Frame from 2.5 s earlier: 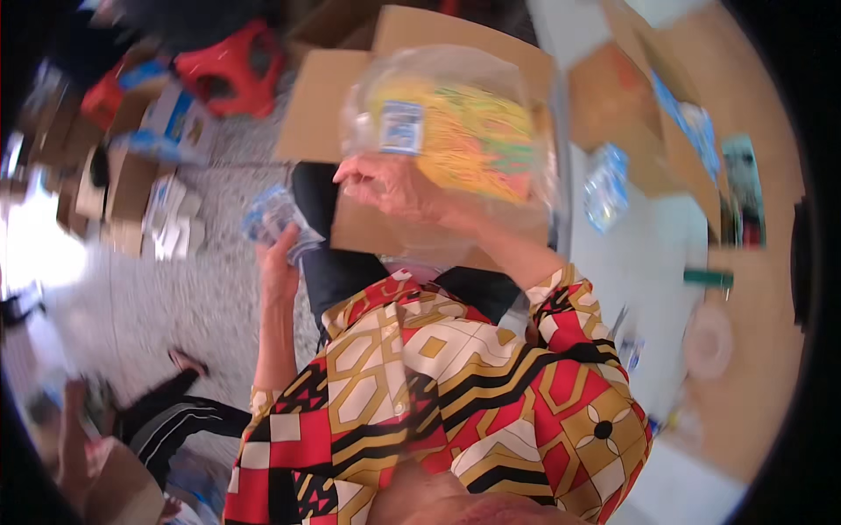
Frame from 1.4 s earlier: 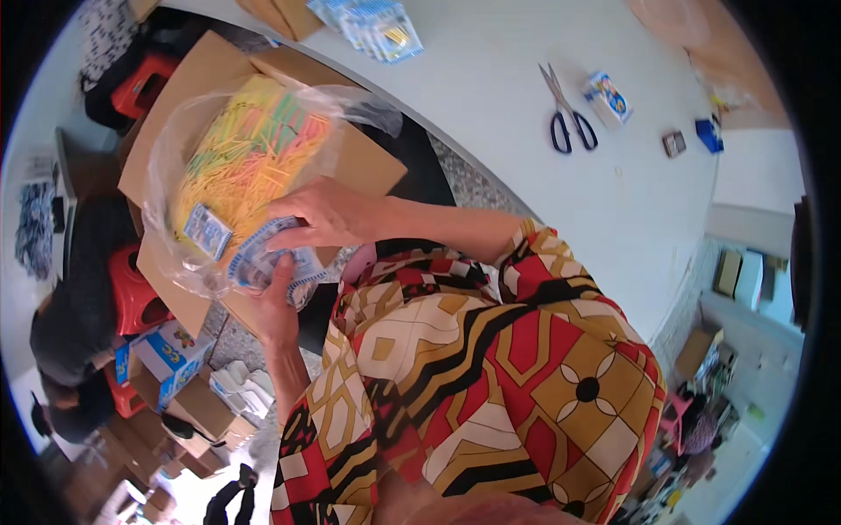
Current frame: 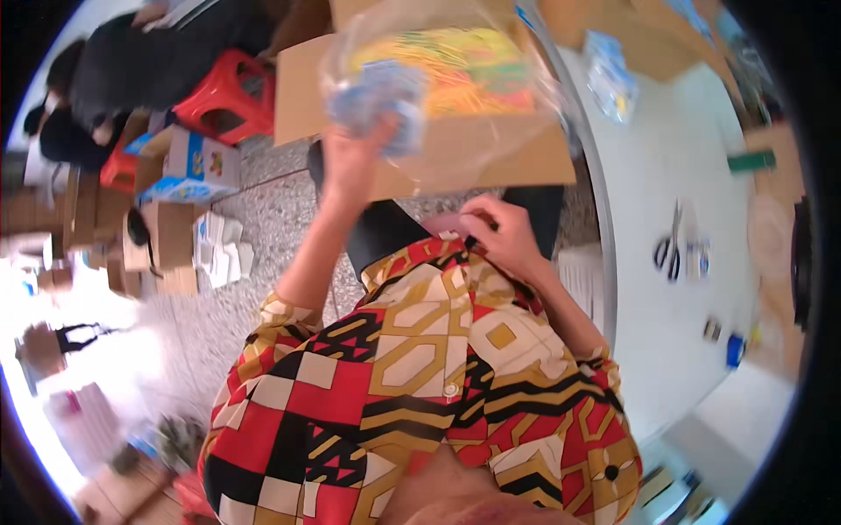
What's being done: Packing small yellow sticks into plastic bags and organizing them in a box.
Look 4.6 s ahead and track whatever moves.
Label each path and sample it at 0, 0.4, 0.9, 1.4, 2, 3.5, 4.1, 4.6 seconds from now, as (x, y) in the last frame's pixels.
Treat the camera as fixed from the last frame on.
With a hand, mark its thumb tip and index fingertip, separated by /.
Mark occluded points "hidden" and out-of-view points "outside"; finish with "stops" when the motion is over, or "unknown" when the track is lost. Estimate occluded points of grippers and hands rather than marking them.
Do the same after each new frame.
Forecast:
stack of blue-edged plastic bags: (377, 102) (465, 152) (383, 124) (423, 135) (428, 121) (436, 124) (437, 127) (439, 133)
small blue-edged plastic bag: hidden hidden (415, 117) (458, 132) (463, 123) (475, 119) (474, 126) (471, 135)
left hand: (392, 116)/(382, 92) (462, 169)/(460, 159) (405, 129)/(404, 121) (444, 145)/(442, 134) (453, 132)/(449, 118) (467, 136)/(460, 120) (469, 142)/(462, 127) (472, 148)/(465, 134)
right hand: (467, 220)/(468, 216) (471, 152)/(476, 140) (419, 112)/(416, 95) (453, 132)/(453, 114) (465, 109)/(477, 102) (505, 107)/(496, 79) (493, 115)/(488, 92) (486, 124)/(477, 98)

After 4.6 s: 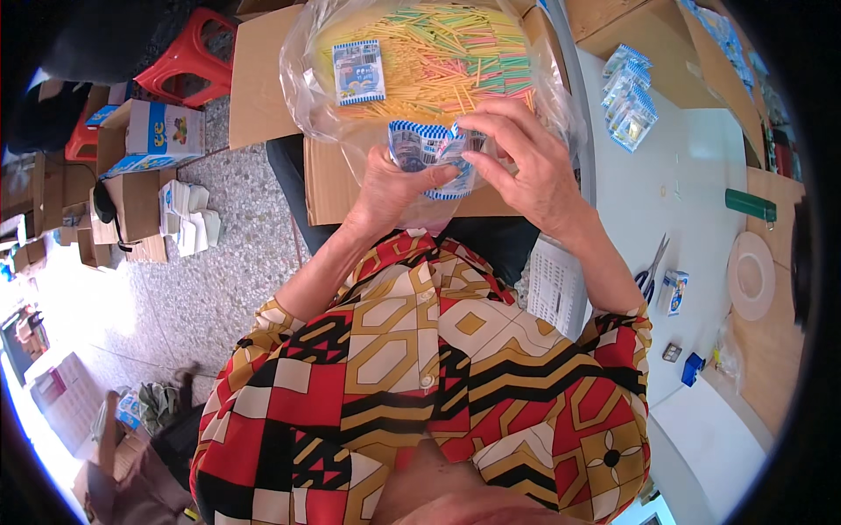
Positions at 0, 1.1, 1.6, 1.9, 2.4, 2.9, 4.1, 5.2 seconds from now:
stack of blue-edged plastic bags: (415, 147) (385, 149) (326, 150) (323, 152) (332, 150) (340, 148) (409, 124) (425, 99)
small blue-edged plastic bag: (453, 160) (417, 145) (361, 136) (357, 135) (368, 135) (377, 135) (444, 124) (465, 101)
bunch of yellow and green sticks: hidden hidden hidden hidden (432, 13) (470, 22) (484, 65) (509, 51)
left hand: (452, 172)/(446, 151) (417, 165)/(414, 148) (372, 157)/(360, 128) (370, 158)/(358, 129) (378, 162)/(361, 124) (384, 160)/(372, 129) (432, 138)/(428, 127) (459, 116)/(454, 101)
right hand: (473, 152)/(468, 124) (450, 109)/(445, 106) (458, 22)/(448, 9) (455, 16)/(440, 0) (443, 17)/(440, 12) (472, 29)/(476, 31) (463, 90)/(452, 86) (476, 62)/(444, 47)

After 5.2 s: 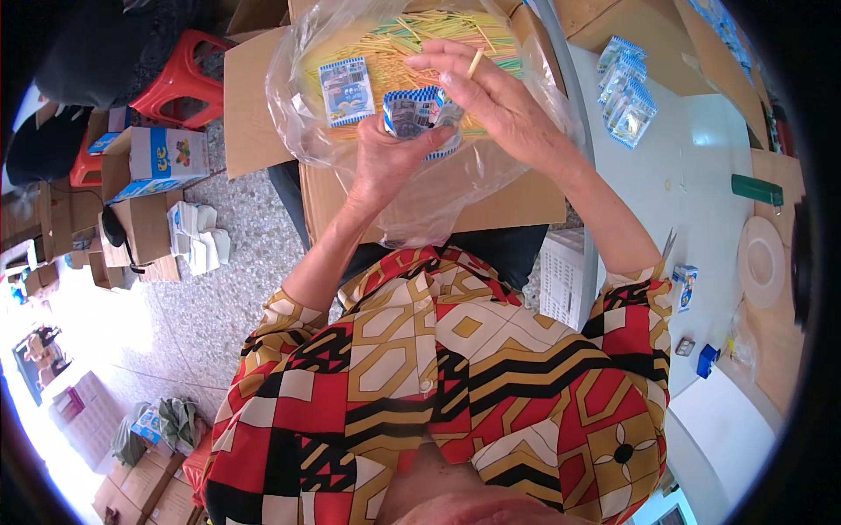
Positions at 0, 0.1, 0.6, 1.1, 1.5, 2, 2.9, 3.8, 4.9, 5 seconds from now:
stack of blue-edged plastic bags: (410, 115) (406, 114) (408, 115) (418, 122) (414, 123) (422, 118) (412, 135) (340, 145) (323, 145) (325, 145)
small blue-edged plastic bag: (445, 118) (445, 116) (463, 108) (636, 126) (621, 126) (630, 123) stops
small blue-edged plastic bag: hidden hidden hidden hidden hidden hidden (446, 138) (374, 136) (361, 129) (363, 129)
bunch of yellow and green sticks: (467, 75) (446, 95) (469, 127) (640, 139) (624, 135) (625, 134) (628, 132) hidden hidden hidden
left hand: (445, 130)/(439, 115) (443, 129)/(437, 112) (449, 137)/(441, 112) (439, 119)/(449, 117) (434, 118)/(444, 114) (451, 125)/(451, 120) (436, 148)/(436, 130) (375, 155)/(363, 131) (364, 152)/(350, 127) unknown
right hand: (451, 77)/(420, 64) (453, 83)/(421, 60) (489, 99)/(475, 83) (654, 133)/(655, 117) (633, 133)/(632, 123) (586, 104)/(588, 83) (459, 131)/(460, 112) (468, 40)/(462, 28) (397, 41)/(401, 38) (398, 38)/(402, 35)

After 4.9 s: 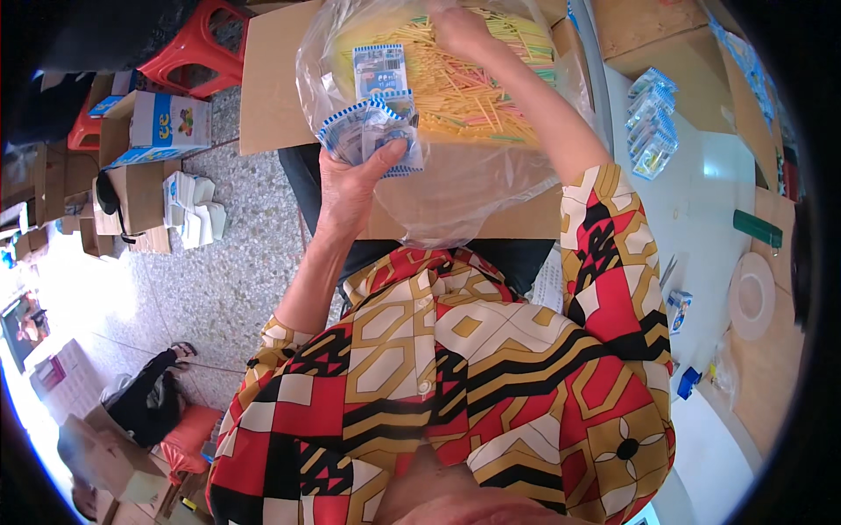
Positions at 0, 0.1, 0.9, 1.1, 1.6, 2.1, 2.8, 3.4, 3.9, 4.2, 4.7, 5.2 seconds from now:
stack of blue-edged plastic bags: (357, 133) (359, 133) (368, 134) (371, 135) (388, 136) (432, 138) (451, 133) (459, 124) (452, 94) (462, 103) stops
small blue-edged plastic bag: (401, 121) (402, 121) (410, 125) (413, 127) (434, 133) (477, 142) (500, 142) (492, 122) (493, 104) (505, 116) (503, 109) (537, 109)
bunch of yellow and green sticks: hidden hidden (435, 23) (462, 24) (513, 100) (580, 80) (575, 96) (536, 83) (523, 65) (538, 77) (513, 126) (539, 123)
right hand: (434, 32)/(438, 30) (435, 30)/(439, 27) (426, 27)/(423, 27) (458, 22)/(461, 20) (503, 100)/(504, 100) (556, 81)/(549, 71) (547, 98)/(539, 81) (512, 105)/(511, 96) (523, 61)/(502, 54) (534, 66)/(499, 57) (541, 79)/(503, 46) (567, 102)/(552, 100)

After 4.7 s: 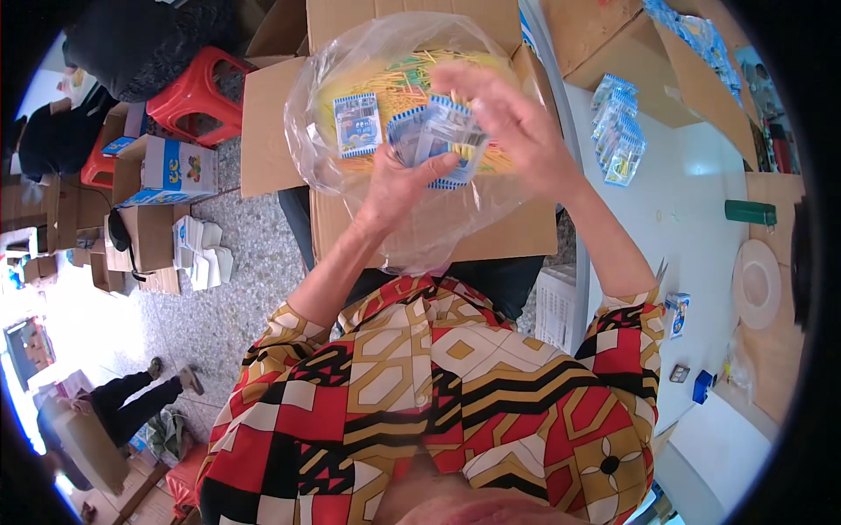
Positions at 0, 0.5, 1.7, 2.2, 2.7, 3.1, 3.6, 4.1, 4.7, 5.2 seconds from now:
stack of blue-edged plastic bags: (415, 136) (418, 137) (487, 152) (473, 140) (415, 154) (406, 157) (409, 167) (404, 178) (412, 199) (410, 196)
small blue-edged plastic bag: (455, 139) (476, 132) (625, 166) stops
small blue-edged plastic bag: hidden hidden hidden (493, 129) (455, 162) (449, 156) (455, 162) (445, 174) (449, 199) (449, 195)
bunch of yellow and green sticks: (463, 152) (480, 145) hidden hidden (617, 172) stops
left hand: (452, 157)/(446, 129) (447, 147)/(449, 127) (489, 169)/(488, 158) (464, 167)/(458, 148) (451, 174)/(445, 148) (445, 173)/(438, 145) (445, 179)/(437, 157) (439, 192)/(431, 174) (445, 212)/(438, 201) (441, 210)/(437, 197)
right hand: (472, 105)/(442, 83) (510, 122)/(498, 123) (531, 163)/(528, 143) (500, 135)/(502, 127) (465, 152)/(463, 136) (463, 152)/(460, 136) (474, 166)/(473, 139) (462, 187)/(462, 168) (464, 206)/(464, 189) (460, 204)/(462, 196)

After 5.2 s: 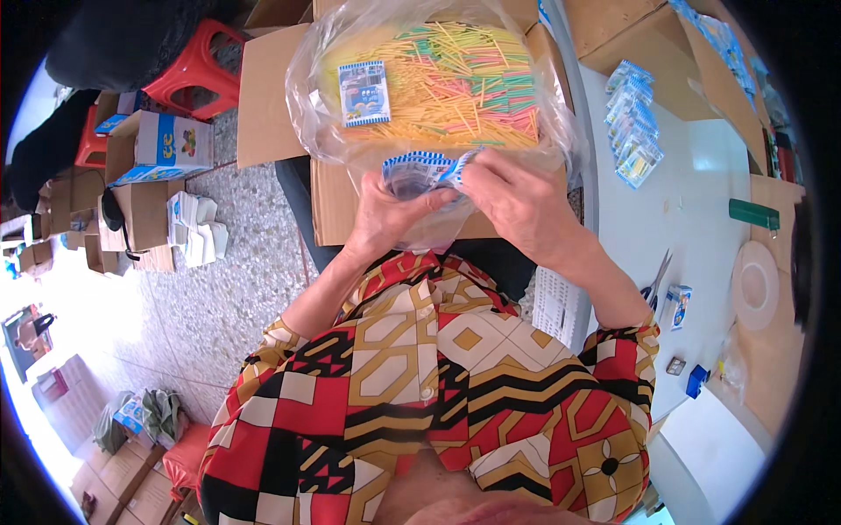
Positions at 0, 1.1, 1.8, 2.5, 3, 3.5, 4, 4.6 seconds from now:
stack of blue-edged plastic bags: (415, 176) (358, 145) (361, 147) (402, 142) (401, 141) (404, 144) (403, 139) (419, 128)
small blue-edged plastic bag: (457, 177) (411, 143) (416, 146) (461, 141) (453, 136) (454, 140) (455, 141) (470, 129)
bunch of yellow sticks: hidden hidden (487, 62) (540, 66) (524, 74) (501, 94) (511, 124) (502, 80)
left hand: (448, 192)/(443, 179) (402, 158)/(391, 131) (406, 161)/(395, 135) (438, 160)/(434, 139) (437, 154)/(432, 136) (441, 154)/(435, 137) (447, 154)/(438, 132) (449, 142)/(444, 122)
right hand: (469, 188)/(472, 180) (481, 55)/(462, 33) (481, 67)/(487, 67) (524, 79)/(514, 68) (508, 89)/(492, 77) (480, 116)/(472, 99) (490, 139)/(486, 120) (484, 101)/(478, 91)

